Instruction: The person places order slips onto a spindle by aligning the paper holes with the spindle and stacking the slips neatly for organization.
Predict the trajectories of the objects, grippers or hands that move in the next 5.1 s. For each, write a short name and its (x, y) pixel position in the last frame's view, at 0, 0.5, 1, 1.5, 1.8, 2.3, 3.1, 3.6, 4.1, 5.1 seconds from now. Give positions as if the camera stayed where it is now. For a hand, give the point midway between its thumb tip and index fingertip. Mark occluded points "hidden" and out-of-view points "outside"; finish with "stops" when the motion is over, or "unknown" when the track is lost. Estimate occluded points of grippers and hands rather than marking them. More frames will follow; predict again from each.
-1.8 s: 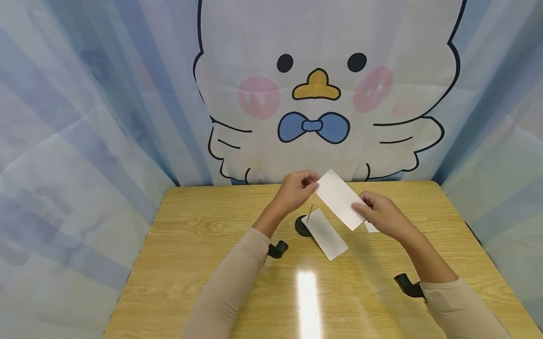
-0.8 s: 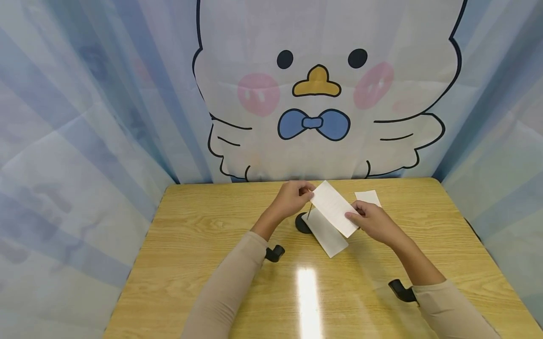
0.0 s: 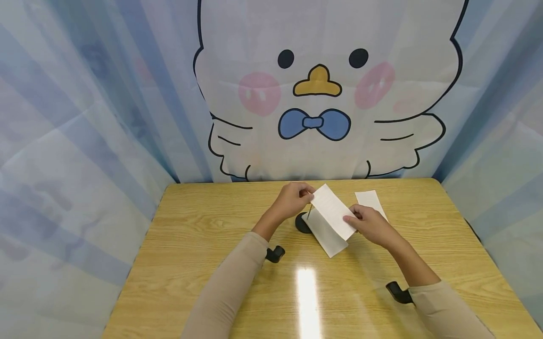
white paper order slip: (334, 212) (333, 213) (333, 213) (331, 218) (329, 222) (326, 227) (326, 231) stops
left hand: (316, 194) (315, 195) (316, 194) (315, 201) (314, 203) (312, 208) (311, 212) (310, 211) (308, 214) (308, 220)
right hand: (345, 218) (344, 220) (343, 221) (343, 224) (342, 229) (339, 235) (341, 238) (345, 239) (361, 229) (379, 215)

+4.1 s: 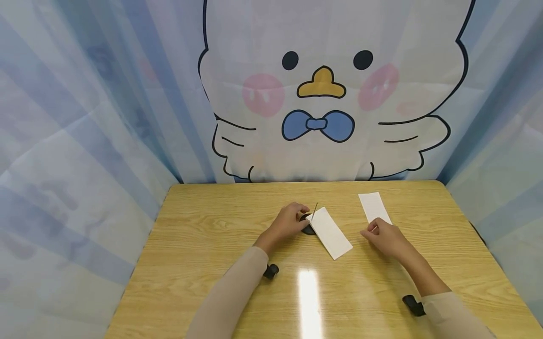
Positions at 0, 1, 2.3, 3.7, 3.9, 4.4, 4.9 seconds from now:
white paper order slip: (374, 209) (374, 209) (376, 209) (381, 200) (381, 197) (375, 189) (355, 186)
left hand: (311, 215) (311, 221) (311, 222) (310, 217) (307, 211) (306, 194) (313, 175)
right hand: (365, 231) (383, 217) (384, 225) (392, 210) (393, 207) (388, 199) (371, 194)

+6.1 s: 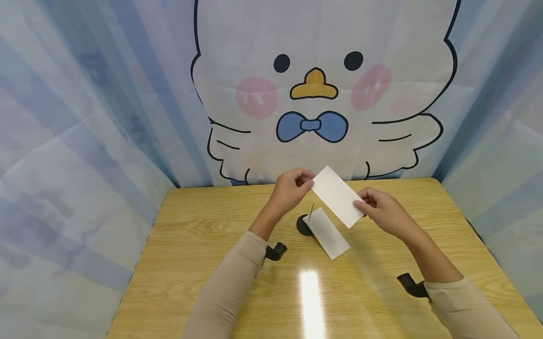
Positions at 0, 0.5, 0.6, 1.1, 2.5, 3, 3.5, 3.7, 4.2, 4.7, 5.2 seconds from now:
white paper order slip: (339, 197) (338, 206) (337, 207) (336, 211) (334, 215) (334, 215) (333, 218) (333, 221) (331, 228) (328, 233) hidden
left hand: (315, 180) (317, 188) (317, 190) (316, 194) (315, 197) (316, 196) (315, 200) (315, 203) (313, 209) (313, 214) unknown
right hand: (354, 203) (351, 211) (351, 212) (350, 216) (349, 220) (347, 220) (347, 223) (347, 226) (344, 234) (342, 238) unknown

